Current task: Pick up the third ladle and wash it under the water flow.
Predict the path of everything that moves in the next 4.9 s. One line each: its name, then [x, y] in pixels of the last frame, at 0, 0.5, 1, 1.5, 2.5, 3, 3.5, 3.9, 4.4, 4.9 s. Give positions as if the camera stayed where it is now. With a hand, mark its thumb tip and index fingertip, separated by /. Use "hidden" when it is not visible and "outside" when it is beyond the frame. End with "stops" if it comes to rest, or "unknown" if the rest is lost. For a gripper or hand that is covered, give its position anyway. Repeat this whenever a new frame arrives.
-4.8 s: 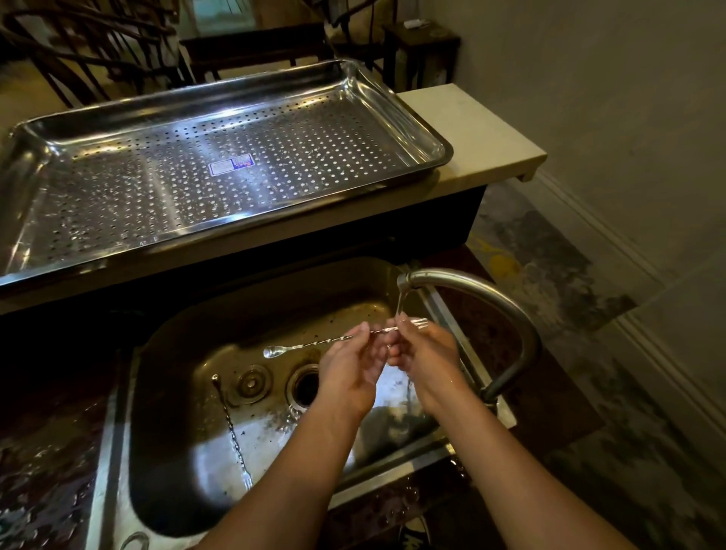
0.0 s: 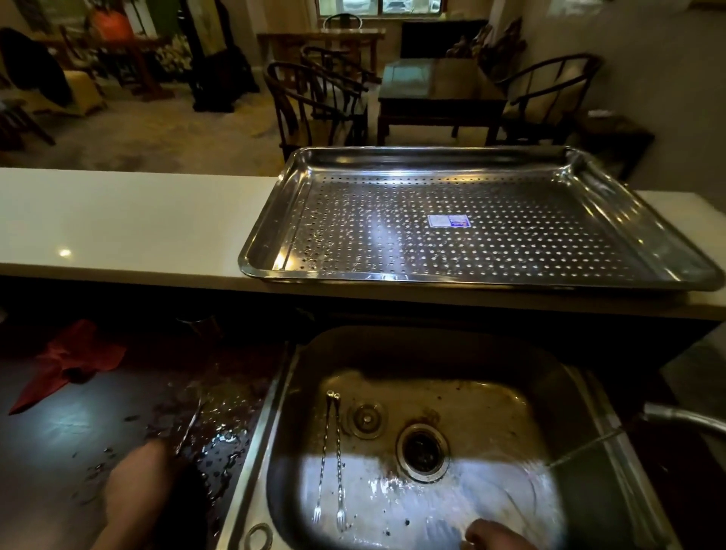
twisted steel bar spoon: hidden hidden [409, 465] [468, 498] [466, 496] [459, 494] [465, 494] [483, 486] [510, 492] [526, 489]

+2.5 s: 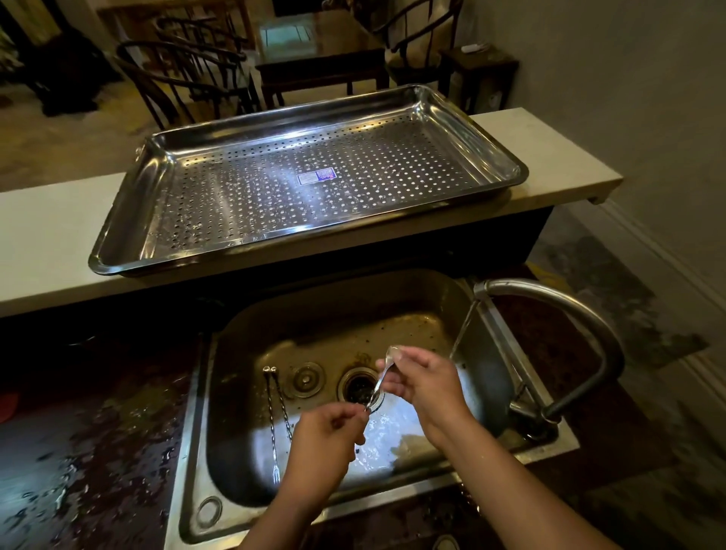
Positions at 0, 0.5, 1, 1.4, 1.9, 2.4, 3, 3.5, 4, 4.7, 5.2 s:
twisted steel bar spoon: [369, 406] [362, 407] [368, 405] [382, 393] [406, 391] [420, 385] [419, 381] [416, 381] [424, 378] [427, 367] [433, 358]
left hand: [364, 414]/[370, 416] [361, 413]/[365, 415] [365, 414]/[371, 416] [377, 401]/[386, 403] [403, 397]/[410, 402] [417, 386]/[423, 393] [413, 384]/[420, 391] [415, 388]/[415, 390] [424, 384]/[426, 382] [424, 370]/[436, 378] [431, 355]/[440, 364]
right hand: [391, 356]/[388, 351] [379, 368]/[379, 364] [387, 360]/[390, 350] [404, 353]/[409, 334] [426, 355]/[434, 345] [451, 343]/[445, 344] [451, 342]/[448, 339] [447, 348]/[446, 337] [458, 326]/[448, 331] [441, 341]/[433, 339] [449, 329]/[442, 329]

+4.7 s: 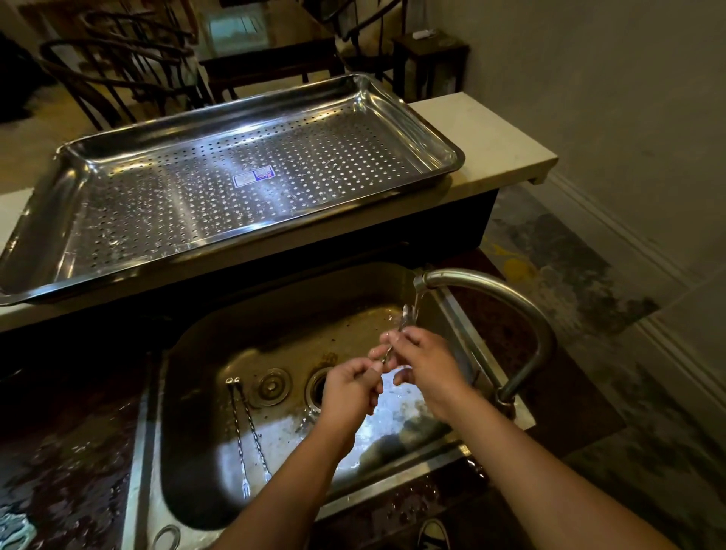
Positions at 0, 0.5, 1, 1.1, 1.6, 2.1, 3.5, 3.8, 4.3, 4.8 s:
twisted steel bar spoon: [380, 364] [385, 354] [404, 343] [407, 341] [398, 316] [385, 320] [355, 340] [363, 340] [358, 342] [367, 346]
left hand: [379, 367]/[389, 374] [384, 351]/[393, 360] [415, 308]/[422, 302] [418, 304]/[425, 302] [395, 300]/[401, 301] [341, 294]/[348, 301] [318, 348]/[319, 345] [323, 346]/[328, 342] [329, 342]/[335, 334] [342, 349]/[345, 341]
right hand: [392, 336]/[384, 335] [399, 323]/[391, 324] [415, 317]/[398, 315] [417, 315]/[398, 311] [401, 315]/[393, 309] [403, 310]/[406, 335] [410, 318]/[401, 320] [401, 321]/[396, 323] [408, 323]/[403, 324] [401, 321]/[395, 324]

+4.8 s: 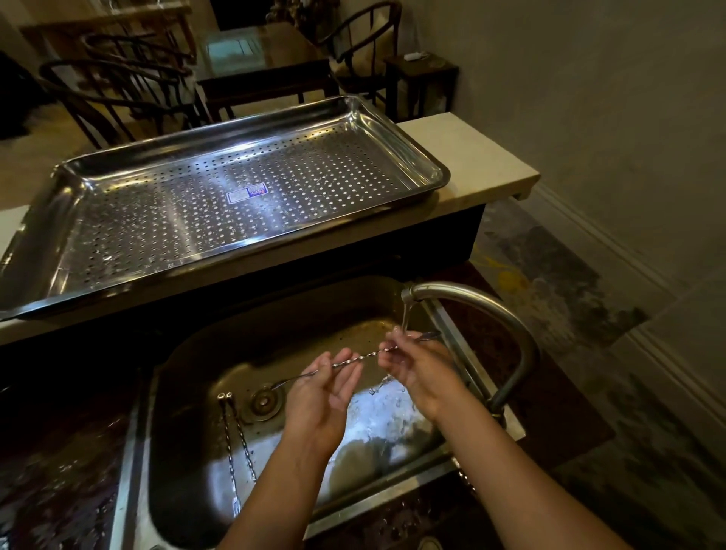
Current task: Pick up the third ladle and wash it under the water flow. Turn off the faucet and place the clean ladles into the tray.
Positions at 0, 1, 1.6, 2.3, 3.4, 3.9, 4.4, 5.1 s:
twisted steel bar spoon: [357, 358] [389, 347] [398, 349] [350, 395] [240, 459] [237, 452] stops
left hand: [333, 362]/[336, 354] [394, 335]/[407, 337] [371, 354]/[379, 356] [275, 392]/[285, 397] [178, 492]/[170, 472] [186, 499]/[175, 473] [221, 501]/[208, 476] [222, 502]/[210, 476]
right hand: [391, 333]/[385, 336] [401, 340]/[400, 332] [425, 327]/[417, 329] [391, 403]/[388, 411] [236, 490]/[230, 495] [329, 445]/[323, 444] [432, 404]/[429, 390] [457, 389]/[457, 380]

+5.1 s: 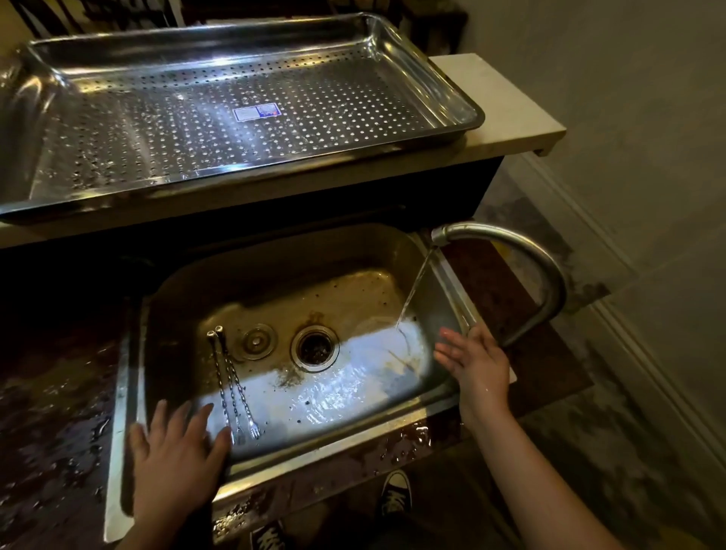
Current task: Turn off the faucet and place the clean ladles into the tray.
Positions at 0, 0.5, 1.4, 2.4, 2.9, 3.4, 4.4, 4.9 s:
twisted steel bar spoon: [237, 382] [237, 382] [237, 382] [237, 382] [237, 382] [240, 381] [269, 352] [232, 144]
metal faucet handle: [476, 340] [475, 340] [473, 343] [466, 355] stops
left hand: [227, 429]/[209, 406] [227, 429]/[208, 408] [224, 427]/[209, 405] [183, 424]/[167, 394] [181, 422]/[166, 392] [180, 421]/[166, 396] [179, 422]/[165, 397] [176, 425]/[158, 396]
right hand: [463, 335]/[463, 327] [471, 334]/[463, 330] [470, 337]/[460, 334] [243, 379]/[245, 380] [245, 401]/[249, 397] [248, 393]/[250, 395] [272, 359]/[261, 360] [202, 196]/[194, 176]

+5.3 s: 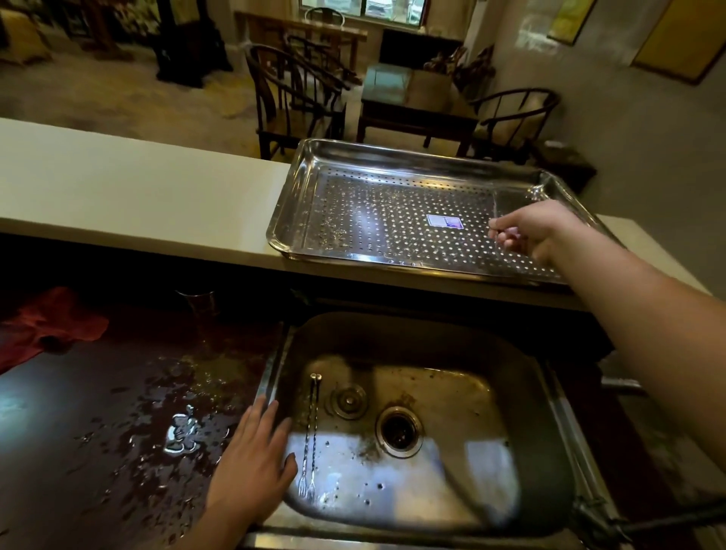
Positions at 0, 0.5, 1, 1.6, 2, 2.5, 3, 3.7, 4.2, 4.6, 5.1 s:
twisted steel bar spoon: [496, 227] [479, 232] [467, 227] stops
twisted steel bar spoon: [315, 435] [315, 435] [315, 435] [315, 435] [315, 435] [317, 437] [346, 408] [446, 226] [432, 226] stops
right hand: [493, 231]/[491, 234] [474, 233]/[476, 231] [399, 255]/[396, 248] [334, 411]/[329, 416] [324, 435]/[320, 437] [313, 440]/[318, 443] [349, 418]/[349, 421] [441, 253]/[439, 247] [430, 228]/[433, 231] [435, 222]/[433, 220] [368, 275]/[372, 276]

